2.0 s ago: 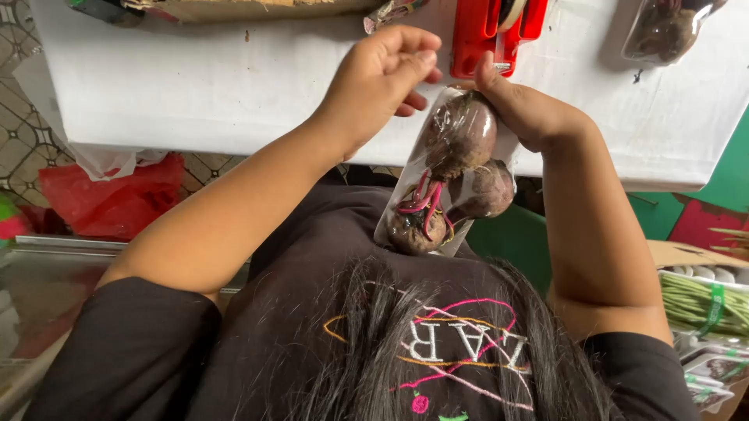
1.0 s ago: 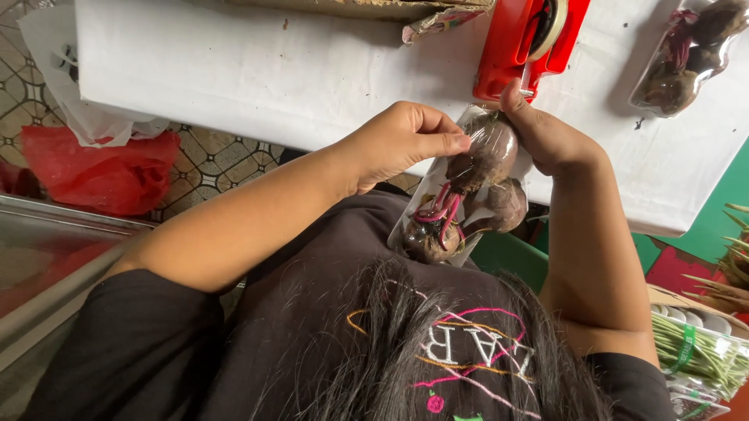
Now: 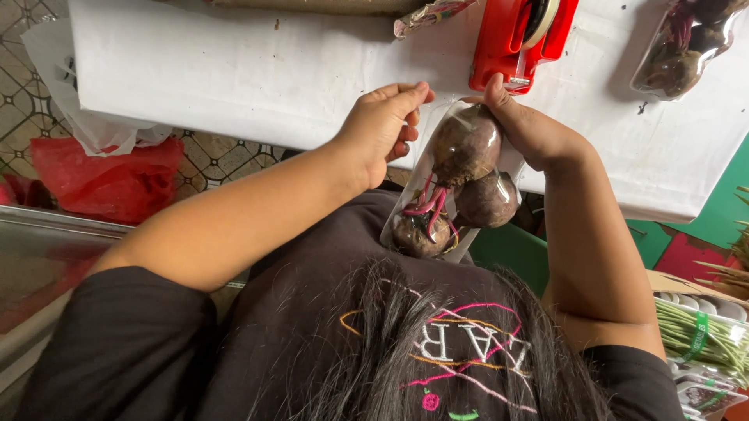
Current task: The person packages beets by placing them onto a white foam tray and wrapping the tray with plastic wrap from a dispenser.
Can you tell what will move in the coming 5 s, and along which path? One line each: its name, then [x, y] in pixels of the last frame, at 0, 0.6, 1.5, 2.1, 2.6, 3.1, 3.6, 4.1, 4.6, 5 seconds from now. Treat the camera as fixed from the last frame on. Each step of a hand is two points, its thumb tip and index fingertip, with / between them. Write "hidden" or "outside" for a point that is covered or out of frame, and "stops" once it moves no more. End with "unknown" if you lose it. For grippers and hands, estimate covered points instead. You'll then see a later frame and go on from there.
plastic-wrapped foam tray of beets: [454, 180] [457, 179] [469, 169] [442, 152] [462, 161] [456, 165] [459, 169] [462, 167] [459, 161] [454, 162]
left hand: [426, 90]/[430, 97] [444, 82]/[445, 103] [468, 66]/[503, 108] [400, 62]/[433, 95] [428, 68]/[455, 99] [419, 82]/[444, 112] [424, 84]/[451, 117] [439, 78]/[474, 118] [421, 76]/[457, 115] [418, 77]/[450, 115]
right hand: [491, 79]/[441, 112] [492, 82]/[442, 110] [529, 44]/[486, 85] [543, 158]/[517, 161] [538, 142]/[527, 146] [565, 130]/[555, 143] [571, 126]/[562, 140] [551, 107]/[541, 113] [586, 122]/[573, 132] [572, 117]/[559, 128]

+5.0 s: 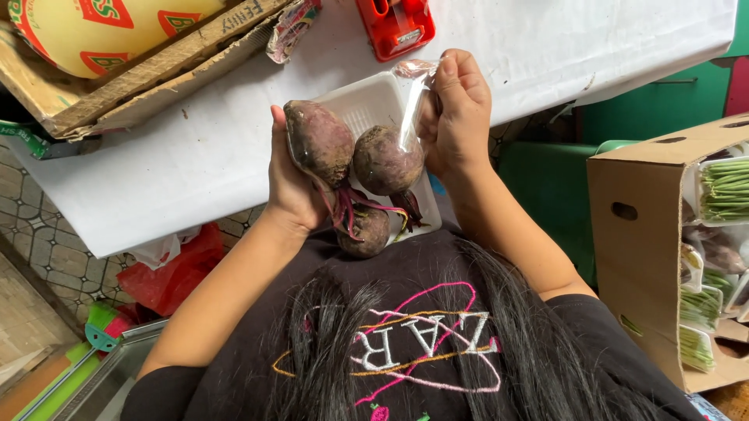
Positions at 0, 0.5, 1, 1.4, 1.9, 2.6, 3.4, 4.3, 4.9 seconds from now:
plastic-wrapped foam tray of beets: [363, 163] [365, 168] [363, 175] [349, 162] [318, 156] [311, 120] stops
left hand: [273, 115]/[335, 121] [279, 115]/[342, 125] [286, 108]/[351, 124] [260, 123]/[332, 113] [211, 124]/[292, 119] [294, 108]/[261, 74] [423, 71]/[411, 74] [426, 47]/[431, 57] [335, 50]/[335, 58]
right hand: [445, 59]/[442, 75] [417, 63]/[417, 65] [397, 77]/[383, 67] [411, 79]/[346, 63] [371, 157]/[349, 188] [334, 104]/[348, 61] [449, 89]/[453, 97] [453, 137]/[450, 132] [377, 141]/[399, 119]

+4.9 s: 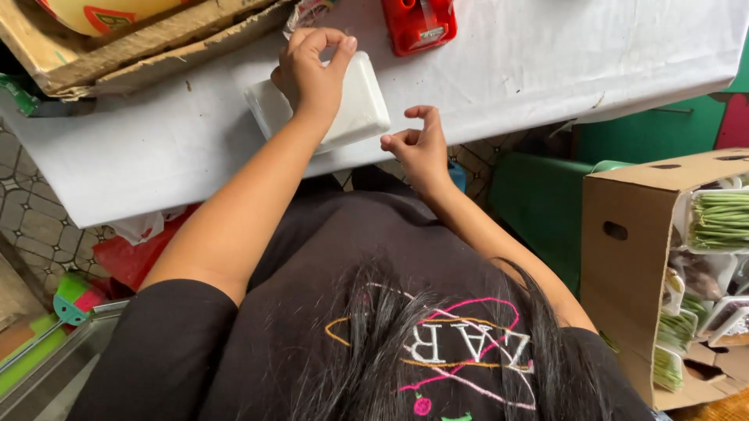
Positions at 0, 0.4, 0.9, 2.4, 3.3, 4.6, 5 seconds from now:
left hand: [350, 40]/[349, 48] [346, 51]/[339, 61] [348, 53]/[345, 58] [365, 41]/[367, 44] [312, 65]/[276, 57] [447, 67]/[445, 68] [280, 79]/[279, 78]
right hand: [383, 138]/[407, 119] [378, 138]/[398, 122] [397, 121]/[410, 104] [401, 142]/[426, 108] [339, 150]/[361, 146] [458, 138]/[458, 136] [327, 173]/[361, 131]

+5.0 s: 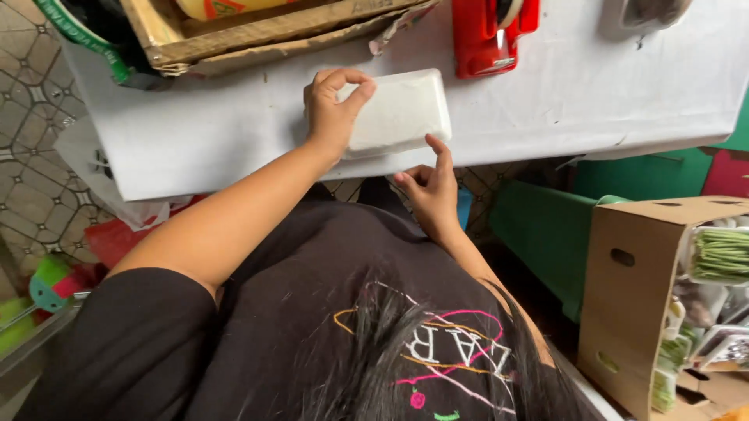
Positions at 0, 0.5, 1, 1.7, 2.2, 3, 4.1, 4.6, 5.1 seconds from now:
plastic-wrapped foam tray of beets: [390, 113] [390, 113] [390, 110] [384, 109] [379, 152] [598, 12] outside stops
left hand: [371, 85]/[369, 84] [335, 80]/[331, 84] [335, 81]/[319, 65] [340, 76]/[336, 96] [360, 67]/[373, 78] outside unknown
right hand: [396, 174]/[428, 140] [357, 158]/[379, 162] [359, 156]/[379, 160] [433, 94]/[438, 94] [459, 203]/[451, 161] [616, 31]/outside outside outside outside

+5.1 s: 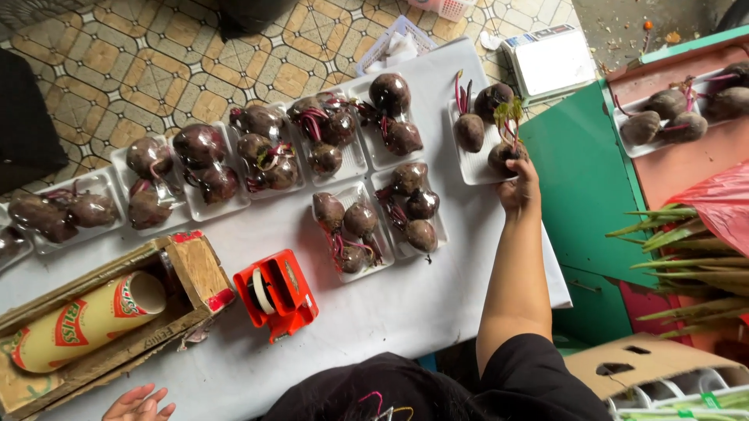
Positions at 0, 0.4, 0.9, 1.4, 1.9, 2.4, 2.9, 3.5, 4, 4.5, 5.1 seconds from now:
foam tray of beets with leafy stems: [488, 134] [512, 220] [463, 341] [258, 420] [201, 408] [199, 408] [197, 408] [192, 416] [192, 413] outside outside
left hand: [155, 399]/[151, 390] [174, 377]/[167, 364] [217, 375]/[216, 357] outside/[219, 399] outside/[176, 386] outside/[178, 406] outside/[177, 420] outside/[170, 414] outside/[178, 394] outside/[185, 404] outside
right hand: [508, 164]/[510, 142] [530, 259]/[533, 224] [485, 389]/[490, 345] outside/[295, 415] outside/[256, 407] outside/[237, 418] outside outside/[252, 417] outside/[238, 416] outside/[232, 420] outside

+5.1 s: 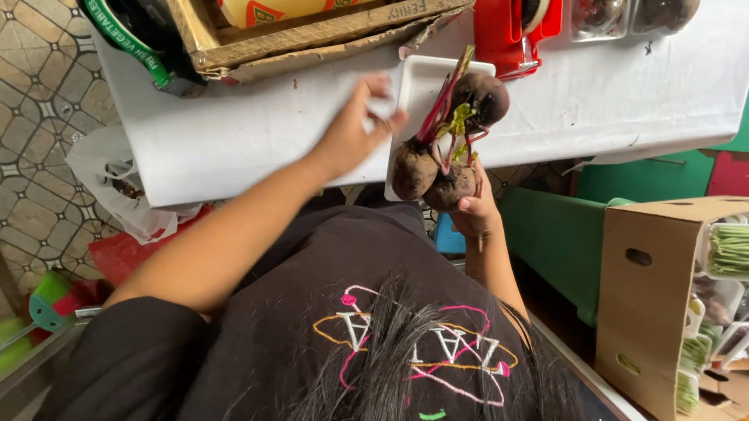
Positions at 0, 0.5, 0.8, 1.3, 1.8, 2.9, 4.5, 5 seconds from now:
foam tray of beets with leafy stems: [442, 132] [493, 110] [509, 81] [504, 59] [498, 67] [464, 77] [327, 16] [328, 10]
yellow roll of plastic wrap: [293, 9] outside outside outside outside outside hidden hidden
left hand: [399, 110]/[382, 87] outside outside outside outside outside unknown
right hand: [457, 204]/[454, 141] [519, 186]/[499, 123] [538, 159]/[514, 98] [537, 139]/[511, 72] [532, 141]/[503, 73] [506, 144]/[479, 90] [367, 62]/[373, 22] [368, 54]/[374, 15]

